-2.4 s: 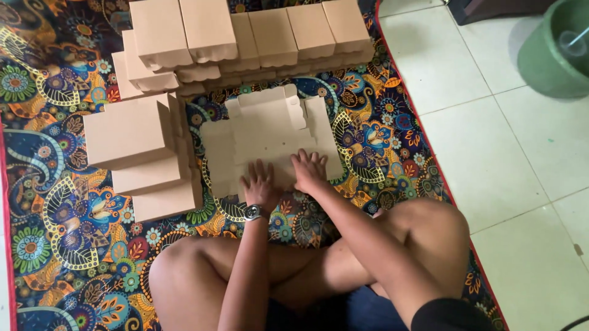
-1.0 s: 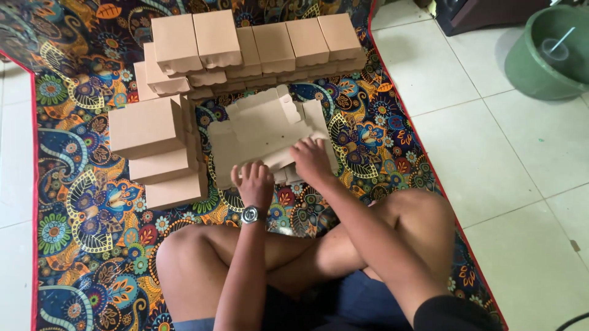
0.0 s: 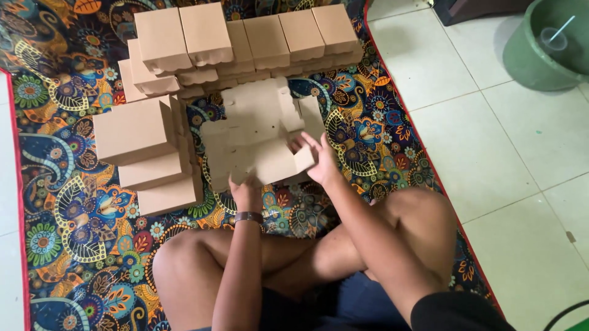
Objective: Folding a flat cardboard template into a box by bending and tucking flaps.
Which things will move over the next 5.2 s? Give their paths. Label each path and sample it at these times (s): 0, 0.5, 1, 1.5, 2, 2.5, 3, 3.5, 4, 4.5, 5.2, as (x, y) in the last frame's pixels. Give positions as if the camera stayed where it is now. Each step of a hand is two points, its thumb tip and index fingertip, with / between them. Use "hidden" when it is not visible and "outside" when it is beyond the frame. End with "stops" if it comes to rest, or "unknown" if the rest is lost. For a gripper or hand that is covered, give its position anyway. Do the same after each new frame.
brown cardboard box template: (266, 132) (266, 134) (267, 150) (275, 164) (274, 165) (274, 170) (277, 171) (278, 162) (279, 161) (280, 160) (279, 153)
left hand: (252, 175)/(238, 168) (286, 195)/(272, 167) (279, 182)/(272, 177) (251, 165)/(231, 162) (278, 174)/(267, 173) (252, 157)/(241, 153) (247, 141)/(247, 142) (253, 132)/(225, 109) (255, 134)/(250, 110) (255, 135)/(252, 110) (253, 153)/(248, 141)
right hand: (326, 129)/(303, 131) (267, 176)/(277, 162) (272, 167)/(279, 175) (298, 149)/(310, 150) (276, 166)/(286, 165) (291, 142)/(294, 139) (290, 127)/(293, 129) (296, 126)/(305, 112) (300, 130)/(313, 109) (299, 127)/(290, 109) (298, 117)/(300, 104)

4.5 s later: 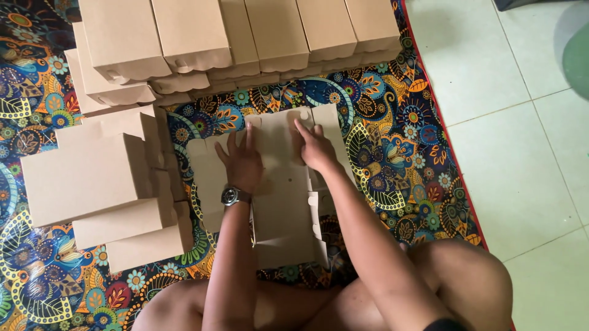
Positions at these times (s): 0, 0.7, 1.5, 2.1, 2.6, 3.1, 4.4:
brown cardboard box template: (283, 187) (282, 182) (285, 169) (283, 173) (282, 168) (279, 168) (253, 177)
left hand: (253, 154)/(249, 123) (250, 177)/(243, 161) (243, 206)/(244, 209) (258, 214)/(260, 215) (257, 213)/(259, 215) (254, 214)/(252, 210) (269, 224)/(271, 217)
right hand: (308, 147)/(297, 123) (310, 144)/(313, 125) (275, 241)/(271, 234) (270, 219)/(269, 216) (268, 219)/(264, 214) (286, 210)/(281, 201) (278, 214)/(285, 216)

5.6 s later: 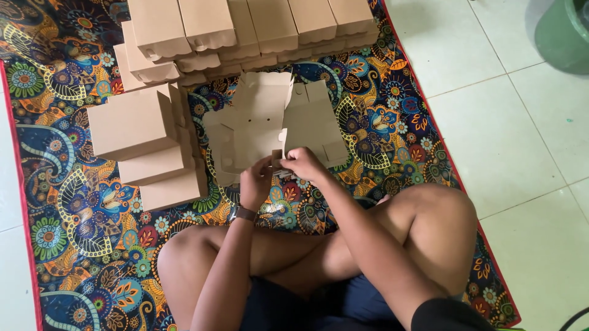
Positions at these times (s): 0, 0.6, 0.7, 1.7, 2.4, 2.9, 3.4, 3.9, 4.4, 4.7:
brown cardboard box template: (256, 127) (256, 127) (258, 128) (284, 140) (285, 141) (289, 141) (289, 145) (279, 141) (271, 126) (271, 129)
left hand: (267, 168)/(271, 158) (270, 165)/(272, 156) (272, 166)/(276, 159) (304, 179)/(289, 151) (260, 156)/(260, 160) (267, 157)/(266, 162) (270, 161)/(267, 151) (251, 153)/(249, 148) (250, 139)/(242, 142) (292, 137)/(282, 140)
right hand: (281, 162)/(288, 170) (282, 164)/(278, 165) (282, 165)/(282, 158) (286, 133)/(292, 128) (277, 157)/(273, 156) (274, 157)/(271, 154) (277, 162)/(272, 155) (297, 144)/(300, 134) (291, 135)/(304, 117) (291, 152)/(298, 136)

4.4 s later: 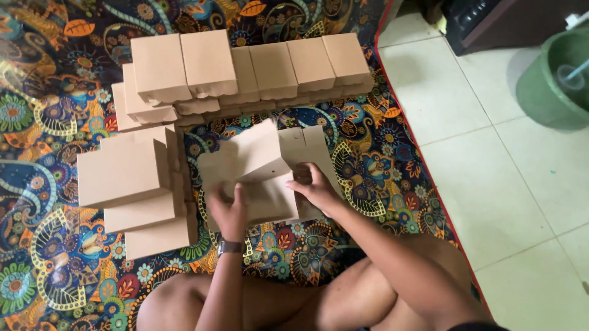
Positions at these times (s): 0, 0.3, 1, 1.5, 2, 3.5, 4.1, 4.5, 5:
brown cardboard box template: (264, 175) (264, 179) (265, 181) (263, 186) (264, 185) (279, 187) (276, 189) (274, 195) (291, 195)
left hand: (241, 187)/(233, 188) (286, 188)/(274, 190) (285, 194)/(288, 186) (282, 200)/(286, 188) (283, 195)/(283, 184) unknown
right hand: (285, 186)/(297, 166) (284, 203)/(292, 187) (293, 193)/(301, 197) (290, 194)/(298, 196) (291, 193)/(294, 189) (284, 193)/(297, 182) (286, 194)/(297, 180) (296, 206)/(290, 178) (290, 181)/(295, 176)

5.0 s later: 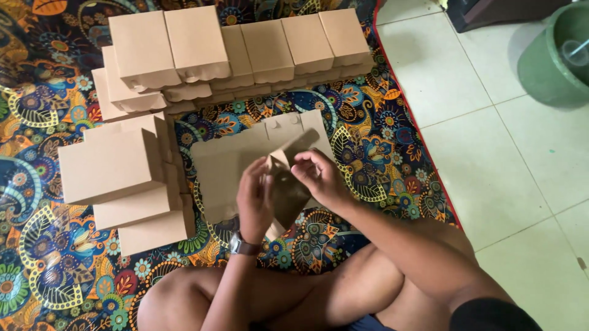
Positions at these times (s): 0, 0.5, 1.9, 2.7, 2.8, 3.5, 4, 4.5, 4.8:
brown cardboard box template: (290, 182) (297, 182) (276, 187) (279, 173) (276, 174) (272, 175) (277, 173) (281, 178) (285, 183)
left hand: (268, 175)/(268, 167) (284, 178)/(286, 174) (244, 173)/(238, 157) (288, 177)/(267, 168) (287, 175)/(279, 171) (285, 179)/(288, 171) (305, 184)/(292, 167) (290, 180)/(288, 175) (254, 171)/(231, 146)
right hand: (289, 168)/(294, 161) (288, 181)/(286, 184) (296, 183)/(291, 172) (307, 172)/(303, 170) (300, 174)/(299, 172) (295, 174)/(298, 178) (291, 174)/(302, 155) (304, 183)/(303, 161) (307, 181)/(304, 158)

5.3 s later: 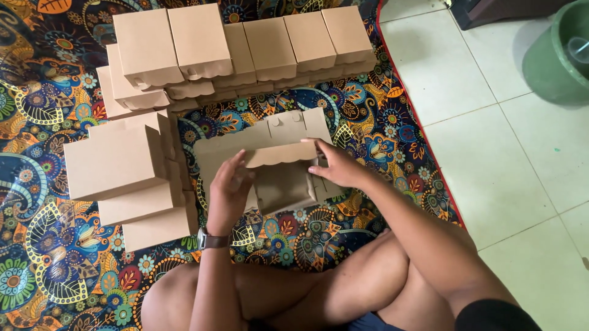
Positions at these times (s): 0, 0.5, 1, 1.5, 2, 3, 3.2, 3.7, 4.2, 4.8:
brown cardboard box template: (283, 177) (280, 181) (275, 174) (274, 173) (271, 183) (279, 177) (280, 179) (280, 179) (274, 179) (273, 178)
left hand: (251, 175)/(243, 149) (246, 180)/(248, 160) (249, 177)/(244, 172) (249, 182)/(248, 169) (244, 178)/(236, 176) (241, 177)/(243, 160) (244, 180)/(244, 161) (243, 180)/(245, 162) (249, 204)/(247, 174) (259, 207)/(248, 190)
right hand: (310, 169)/(306, 141) (318, 170)/(302, 154) (300, 171)/(303, 155) (296, 171)/(305, 160) (303, 179)/(299, 160) (296, 173)/(302, 160) (298, 170)/(297, 167) (312, 172)/(295, 143) (315, 181)/(291, 176) (309, 182)/(292, 182)

